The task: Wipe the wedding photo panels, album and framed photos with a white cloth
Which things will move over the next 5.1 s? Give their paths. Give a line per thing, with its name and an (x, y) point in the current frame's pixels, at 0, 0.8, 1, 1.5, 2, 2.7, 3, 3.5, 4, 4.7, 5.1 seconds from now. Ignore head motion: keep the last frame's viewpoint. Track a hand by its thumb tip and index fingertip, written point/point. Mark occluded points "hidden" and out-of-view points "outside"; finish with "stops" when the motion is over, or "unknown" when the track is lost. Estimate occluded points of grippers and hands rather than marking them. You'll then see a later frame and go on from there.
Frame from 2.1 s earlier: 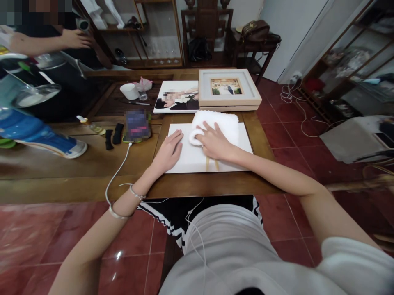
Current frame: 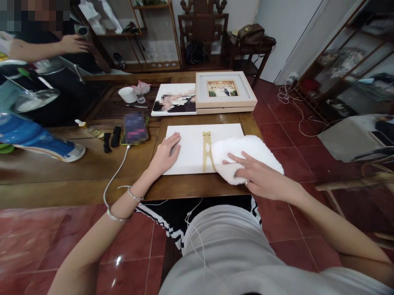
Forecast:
white cloth: (245, 158) (239, 145) (242, 151) (235, 127) (245, 156) (243, 153) (240, 148) (220, 149) (217, 132) (214, 148) (187, 128)
right hand: (250, 178)/(236, 182) (239, 165)/(226, 166) (244, 173)/(231, 175) (227, 142)/(220, 142) (250, 176)/(241, 182) (243, 170)/(234, 175) (236, 160)/(236, 165) (209, 169)/(200, 166) (207, 144)/(199, 143) (202, 164)/(197, 163) (171, 130)/(173, 133)

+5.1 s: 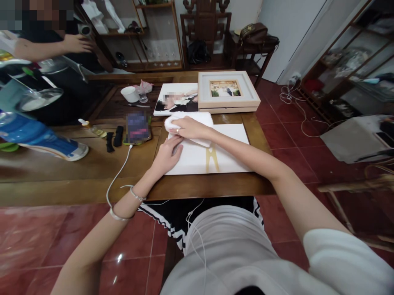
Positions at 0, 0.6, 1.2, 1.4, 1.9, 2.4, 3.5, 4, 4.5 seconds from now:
white cloth: (189, 128) (238, 126) (249, 141) (249, 137) (244, 152) (247, 134) (232, 127) (216, 140) (210, 157)
right hand: (173, 129)/(175, 133) (224, 135)/(224, 139) (238, 153)/(241, 158) (236, 148)/(234, 149) (245, 172)/(248, 179) (242, 152)/(248, 158) (217, 137)/(216, 140) (215, 158)/(213, 162) (204, 180)/(198, 180)

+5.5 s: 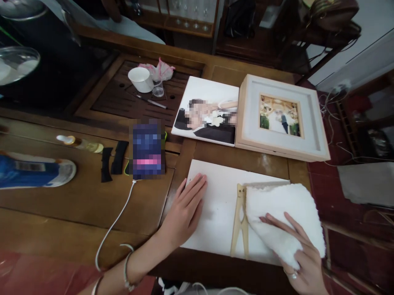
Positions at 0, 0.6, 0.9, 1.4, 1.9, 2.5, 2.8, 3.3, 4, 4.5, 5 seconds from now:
white cloth: (284, 220) (283, 229) (286, 212) (241, 243) (250, 172) (314, 230) (301, 226) (303, 248) outside outside outside
large dark wedding photo panel with white back: (237, 211) (237, 211) (237, 211) (237, 211) (237, 211) (241, 210) (237, 211) (246, 258) (353, 213) (258, 213) (257, 238)
left hand: (199, 201)/(210, 182) (199, 199)/(212, 182) (200, 196)/(211, 181) (199, 192)/(208, 176) (193, 190)/(200, 174) (190, 195)/(188, 176) (187, 190)/(187, 175) outside/(149, 254) (221, 262)/(204, 214) (217, 281)/(203, 232) (173, 271)/(175, 261)
right hand: (276, 247)/(272, 249) (273, 259)/(264, 255) (271, 223)/(271, 229) (234, 276)/(219, 277) (231, 188)/(222, 180) (286, 232)/(279, 233) (278, 233)/(275, 239) (270, 267)/(288, 277) (309, 280)/(315, 251) (305, 276)/(288, 234) (334, 274)/(338, 287)

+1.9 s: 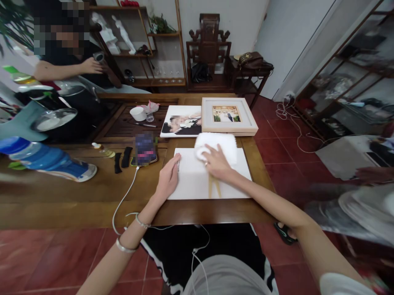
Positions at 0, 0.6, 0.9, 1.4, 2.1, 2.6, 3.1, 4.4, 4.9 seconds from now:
white cloth: (216, 148) (259, 168) (252, 169) (245, 172) (252, 213) (261, 218) (283, 161) (244, 188) (244, 188)
large dark wedding photo panel with white back: (209, 173) (215, 173) (211, 174) (209, 180) (259, 141) (223, 168) (215, 170) (165, 181) (170, 169)
left hand: (178, 164)/(183, 157) (178, 172)/(175, 161) (175, 167)/(174, 161) (154, 179)/(149, 158) (197, 189)/(186, 174) (199, 207)/(190, 192) (167, 202)/(168, 193) (134, 215)/(131, 213) (150, 193)/(143, 188)
right hand: (206, 162)/(200, 160) (249, 180)/(246, 183) (246, 184)/(244, 188) (236, 197)/(248, 199) (250, 185)/(257, 175) (245, 181)/(245, 175) (270, 183)/(271, 188) (183, 138)/(177, 130) (178, 129)/(174, 119)

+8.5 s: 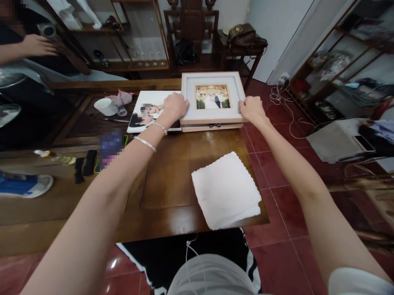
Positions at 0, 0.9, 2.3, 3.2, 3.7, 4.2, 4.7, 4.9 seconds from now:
white cloth: (226, 191) (233, 185) (224, 143) (224, 141) (224, 143) (229, 169) (230, 170) (232, 192)
light wooden framed wedding photo: (212, 97) hidden (196, 172) stops
right hand: (236, 100)/(241, 103) (215, 223)/(219, 217) (228, 161)/(212, 155) (226, 161)/(211, 151) (227, 164)/(211, 156) (234, 194)/(219, 188) (232, 192)/(213, 186) (243, 216)/(223, 210)

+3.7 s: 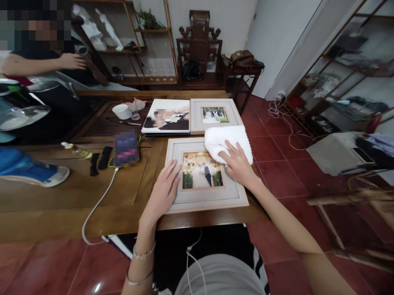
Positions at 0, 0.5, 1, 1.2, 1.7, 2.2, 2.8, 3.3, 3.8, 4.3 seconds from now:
white cloth: (228, 145) (235, 168) (236, 168) (240, 187) (227, 137) (235, 181) (232, 159) (236, 186) (228, 145) (232, 179)
right hand: (232, 164)/(216, 156) (240, 190)/(225, 185) (237, 189)/(219, 183) (248, 210)/(230, 204) (227, 156)/(212, 148) (243, 204)/(220, 191) (232, 179)/(212, 171) (247, 213)/(222, 207) (228, 163)/(211, 155) (241, 202)/(219, 195)

